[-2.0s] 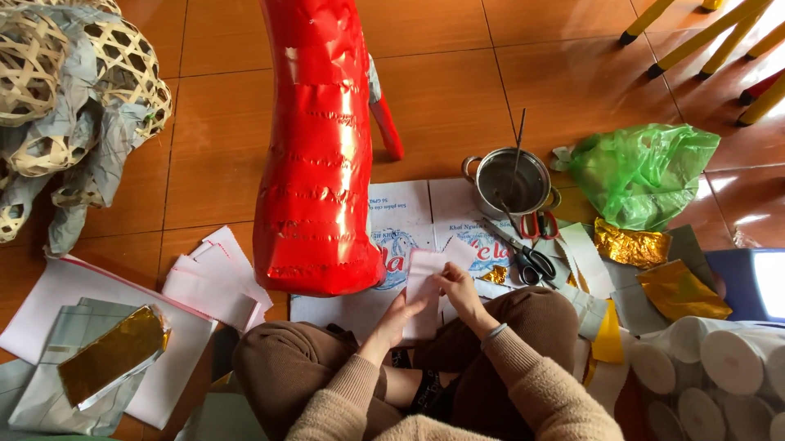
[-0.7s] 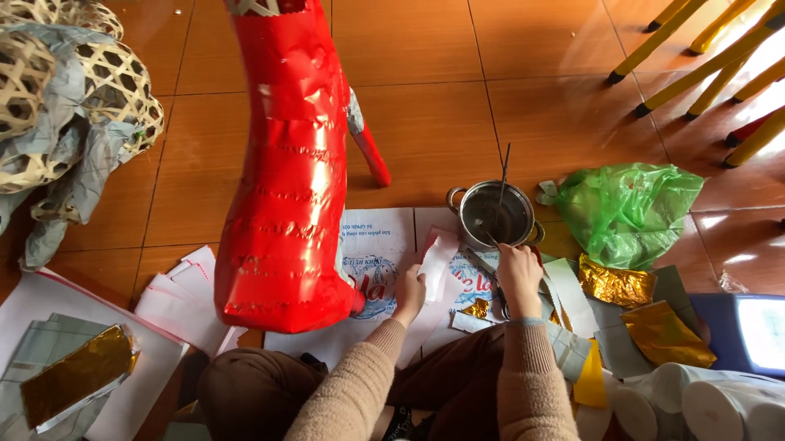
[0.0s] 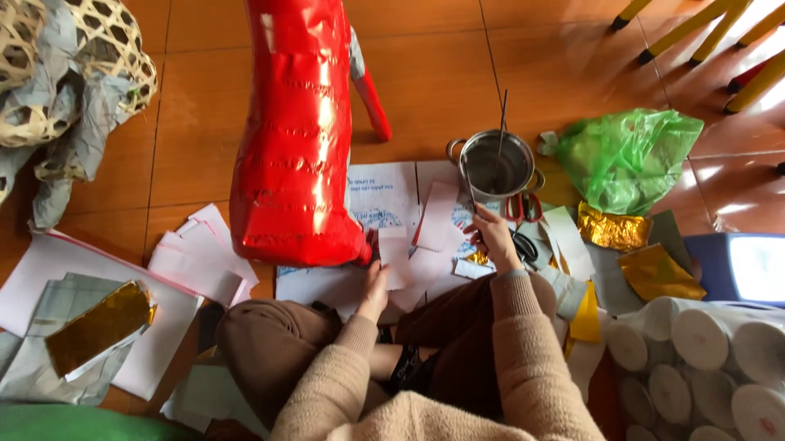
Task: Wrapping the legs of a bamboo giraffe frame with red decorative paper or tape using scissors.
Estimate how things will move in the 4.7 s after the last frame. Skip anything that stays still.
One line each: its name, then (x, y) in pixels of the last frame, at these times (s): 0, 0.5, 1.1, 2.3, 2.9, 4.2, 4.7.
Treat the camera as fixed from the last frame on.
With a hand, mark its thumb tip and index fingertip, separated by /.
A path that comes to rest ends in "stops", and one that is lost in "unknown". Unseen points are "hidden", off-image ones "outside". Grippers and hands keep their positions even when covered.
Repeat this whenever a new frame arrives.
red paper strip with white back: (394, 257) (399, 264) (404, 275) (410, 265) (407, 264) (359, 340) (378, 324)
thin glue brush: (470, 190) (482, 189) (405, 255) (421, 264) (421, 260) (549, 211) (549, 211)
left hand: (389, 260)/(380, 256) (393, 268)/(385, 262) (395, 271)/(396, 264) (403, 267)/(403, 270) (403, 273)/(388, 267) (349, 349)/(369, 344) (367, 329)/(389, 324)
right hand: (476, 213)/(476, 202) (493, 212)/(483, 210) (437, 277)/(425, 269) (451, 300)/(444, 289) (445, 290)/(437, 277) (365, 279)/(350, 244) (412, 280)/(393, 252)

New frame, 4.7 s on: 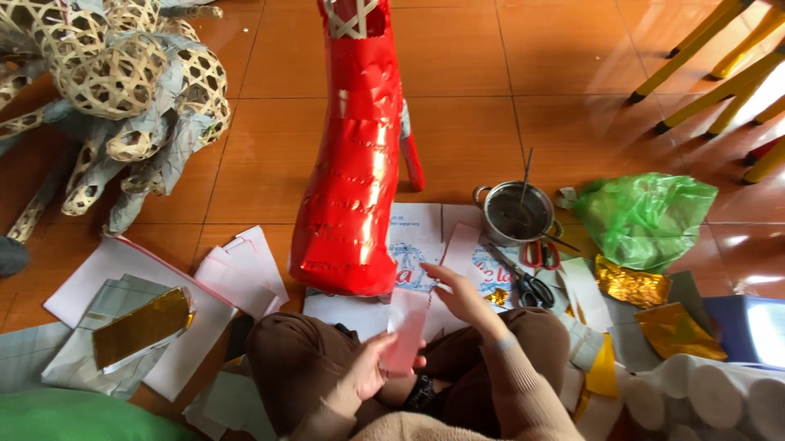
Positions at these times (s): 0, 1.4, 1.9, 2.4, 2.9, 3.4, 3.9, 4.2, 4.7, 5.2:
red paper strip with white back: (404, 331) (375, 74) (386, 64) (386, 72) (382, 77) (374, 55) stops
left hand: (394, 334)/(413, 332) (316, 55)/(333, 63) (338, 32)/(352, 48) (350, 36)/(366, 34) (362, 53)/(370, 44) (342, 18)/(346, 16) (327, 23)/(338, 9) (346, 11)/outside outside (329, 6)/outside
right hand: (437, 294)/(423, 266) (429, 47)/(426, 52) (424, 30)/(415, 42) (422, 37)/(411, 28) (417, 63)/(411, 33) (396, 69)/(407, 32) (411, 51)/(400, 33) (410, 52)/(404, 29) (411, 44)/(395, 31) (414, 42)/(390, 31)

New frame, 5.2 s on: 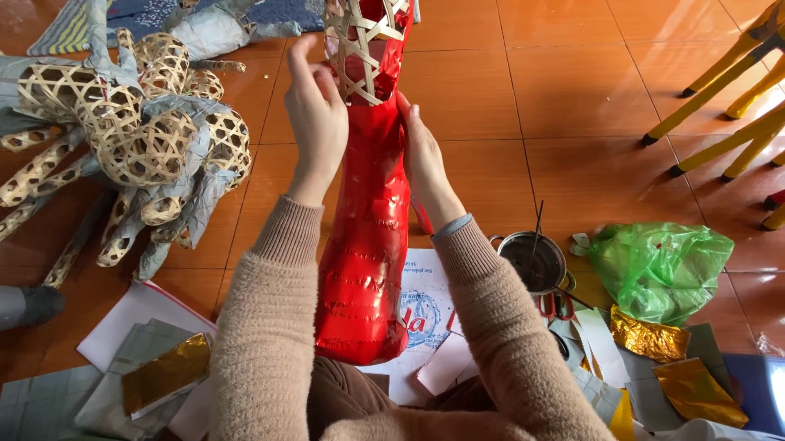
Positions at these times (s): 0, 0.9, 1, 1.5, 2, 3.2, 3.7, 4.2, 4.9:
red paper strip with white back: hidden (474, 283) (474, 283) (474, 283) (467, 296) (461, 361) (457, 349) (436, 337) (437, 330)
thin glue brush: (574, 298) (574, 298) (574, 298) (574, 298) (574, 298) (574, 298) (574, 298) (555, 278) (518, 278)
left hand: (326, 75)/(316, 39) (428, 368)/(428, 367) (427, 364)/(427, 362) (432, 351)/(433, 348) (437, 329)/(446, 337) (451, 376)/(459, 366) (443, 367)/(446, 345) (438, 355)/(431, 339) (434, 346)/(427, 335)
right hand: (414, 107)/(389, 93) (454, 341)/(457, 344) (451, 338)/(453, 343) (464, 330)/(465, 311) (465, 322)/(468, 324) (477, 331)/(477, 324) (501, 299)/(488, 306) (564, 290)/(558, 280) (511, 302)/(513, 292)

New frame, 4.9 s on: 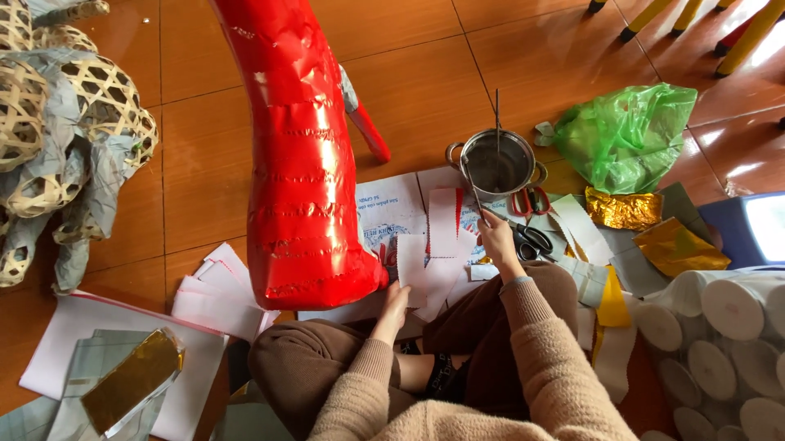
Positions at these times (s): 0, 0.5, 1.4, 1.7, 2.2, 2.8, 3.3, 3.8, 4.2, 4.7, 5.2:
red paper strip with white back: (412, 267) (418, 268) (420, 274) (422, 282) (419, 274) (416, 270) (418, 275) (418, 282) (419, 285) (402, 273) (386, 311)
thin glue brush: (473, 190) (478, 187) (420, 255) (431, 297) (431, 272) (425, 258) (407, 258) (491, 188) (462, 207) stops
left hand: (411, 282)/(403, 274) (416, 288)/(413, 277) (418, 282)/(410, 283) (416, 279)/(414, 284) (414, 275)/(407, 282) (415, 278)/(407, 278) (416, 283)/(401, 282) (414, 292)/(408, 291) (417, 288)/(418, 289) (396, 279)/(405, 279) (404, 314)/(379, 281)
right hand: (476, 221)/(476, 210) (491, 213)/(477, 216) (456, 285)/(440, 268) (477, 327)/(461, 316) (475, 313)/(459, 289) (459, 291)/(443, 271) (443, 289)/(426, 269) (518, 219)/(515, 206) (436, 240)/(426, 233) (428, 308)/(415, 297) (403, 292)/(398, 294)

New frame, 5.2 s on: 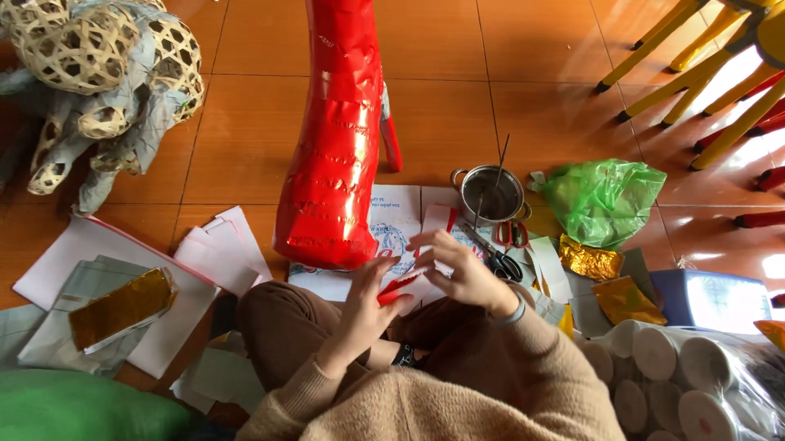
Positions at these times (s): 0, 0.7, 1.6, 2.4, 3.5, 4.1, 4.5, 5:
red paper strip with white back: (399, 289) (363, 66) (360, 8) (358, 11) (358, 9) hidden hidden hidden
left hand: (414, 295)/(400, 259) (297, 72)/(312, 85) outside outside outside (302, 23)/(297, 10) (425, 297)/(422, 293) (409, 288)/(410, 286)
right hand: (421, 271)/(417, 272) (431, 31)/(419, 40) outside/(395, 5) (400, 8)/outside (382, 31)/(389, 5) (427, 142)/(429, 131) (428, 287)/(423, 276) (443, 278)/(438, 256)

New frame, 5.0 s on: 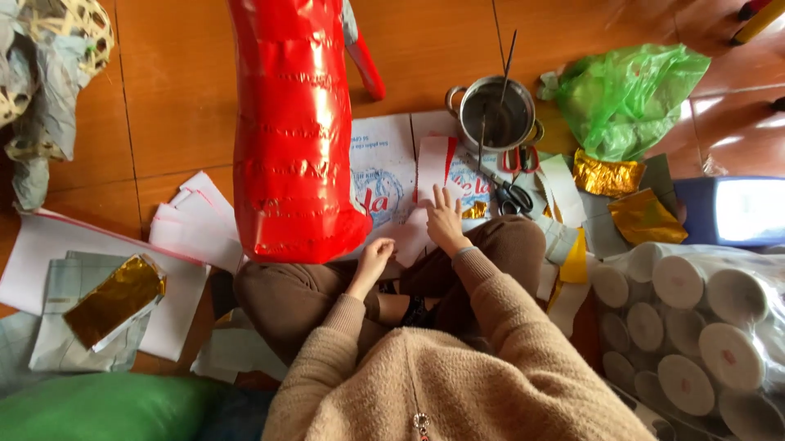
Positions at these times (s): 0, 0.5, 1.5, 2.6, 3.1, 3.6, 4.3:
red paper strip with white back: (432, 168) (429, 171) (400, 221) (391, 242) (396, 243) stops
thin glue brush: (481, 145) (481, 145) (480, 151) (499, 158) (474, 171) (443, 198) (402, 256)
left hand: (394, 245)/(396, 241) (419, 191)/(422, 193) (401, 233)/(396, 222) (386, 254)/(384, 241) (396, 253)/(387, 238) (392, 253)/(382, 243) (390, 253)/(386, 253)
right hand: (431, 225)/(423, 201) (429, 198)/(430, 201) (456, 192)/(466, 166) (502, 178)/(502, 158) (476, 207)/(481, 189) (467, 216)/(455, 212) (441, 282)/(425, 266)

